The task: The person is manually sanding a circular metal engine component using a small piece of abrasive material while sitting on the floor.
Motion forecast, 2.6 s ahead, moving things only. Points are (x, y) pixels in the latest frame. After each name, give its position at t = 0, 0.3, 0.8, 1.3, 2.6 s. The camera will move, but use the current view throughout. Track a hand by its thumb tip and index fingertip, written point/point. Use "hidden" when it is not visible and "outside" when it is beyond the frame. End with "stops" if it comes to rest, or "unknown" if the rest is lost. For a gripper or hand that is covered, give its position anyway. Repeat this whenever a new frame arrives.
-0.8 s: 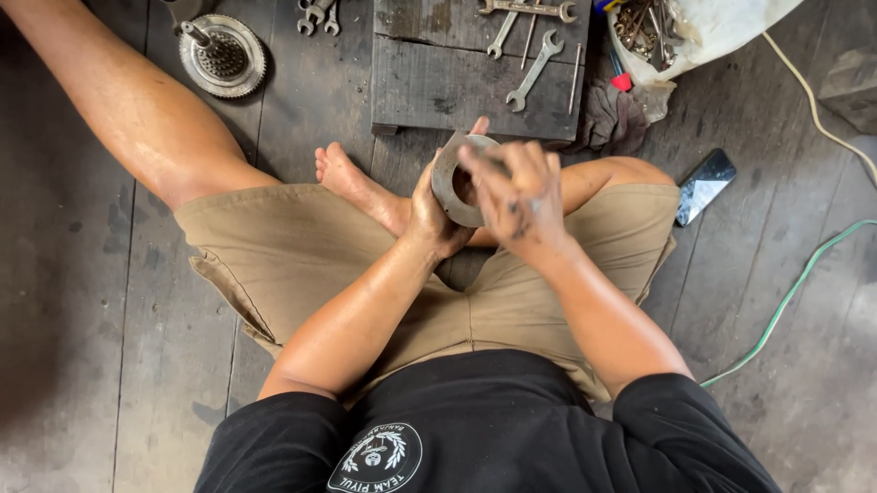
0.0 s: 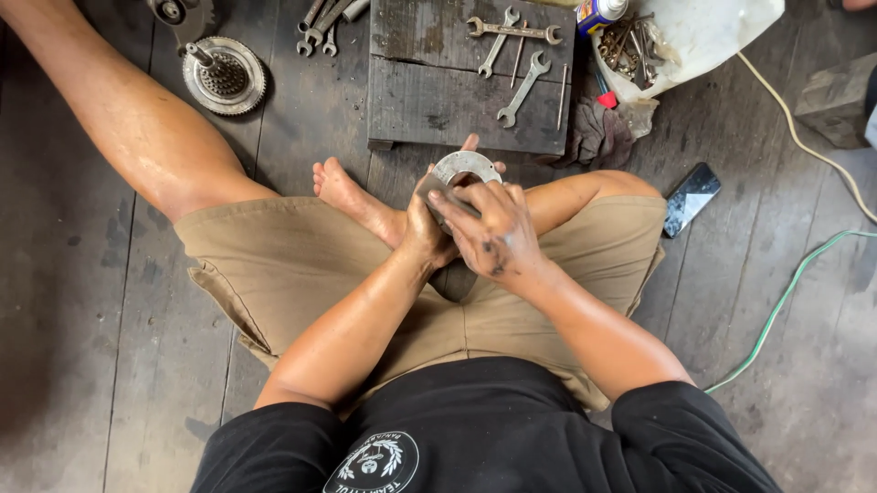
circular metal engine ring: (466, 185) (462, 191) (464, 189) (467, 187) (483, 203)
brown rectangular abrasive block: (447, 200) (468, 184) (483, 165) (524, 168) (519, 175)
left hand: (429, 149)/(472, 153) (429, 159)/(470, 137) (428, 152)/(476, 152) (416, 152)/(479, 159) (453, 159)/(496, 175)
right hand: (458, 206)/(432, 178) (458, 203)/(444, 184) (480, 191)/(454, 159) (545, 166)/(529, 140) (515, 187)/(497, 174)

